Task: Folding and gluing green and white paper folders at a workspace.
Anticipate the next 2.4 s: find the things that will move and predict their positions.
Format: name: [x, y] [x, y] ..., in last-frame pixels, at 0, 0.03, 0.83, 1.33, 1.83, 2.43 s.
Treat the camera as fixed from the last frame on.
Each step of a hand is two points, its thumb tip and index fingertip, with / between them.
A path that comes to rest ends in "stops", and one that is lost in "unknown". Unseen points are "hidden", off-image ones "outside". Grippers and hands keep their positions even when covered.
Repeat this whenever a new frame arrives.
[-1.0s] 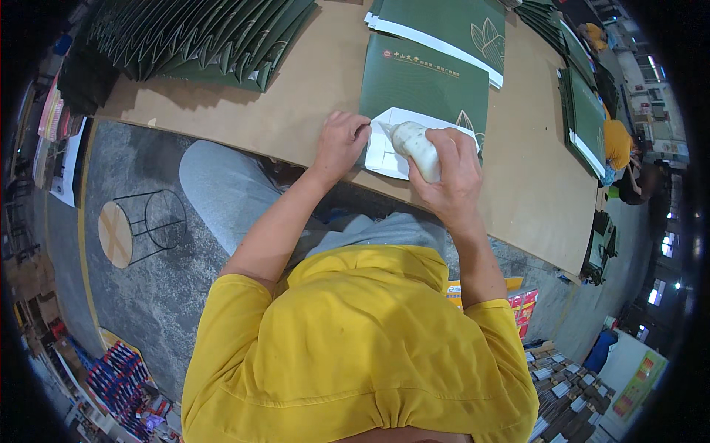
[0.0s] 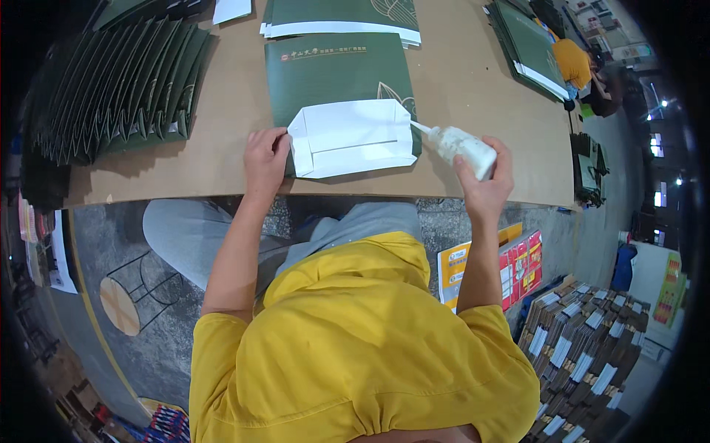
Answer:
white glue bottle: [464, 151] [460, 149] [429, 146] [349, 157] [348, 164] [368, 177]
left hand: [287, 137]/[283, 131] [287, 137]/[283, 131] [294, 170]/[292, 146] [296, 180]/[294, 150] stops
right hand: [459, 156]/[485, 138] [456, 156]/[482, 137] [434, 148]/[449, 121] [350, 165]/[356, 124] [350, 170]/[350, 133] [371, 183]/[372, 149]

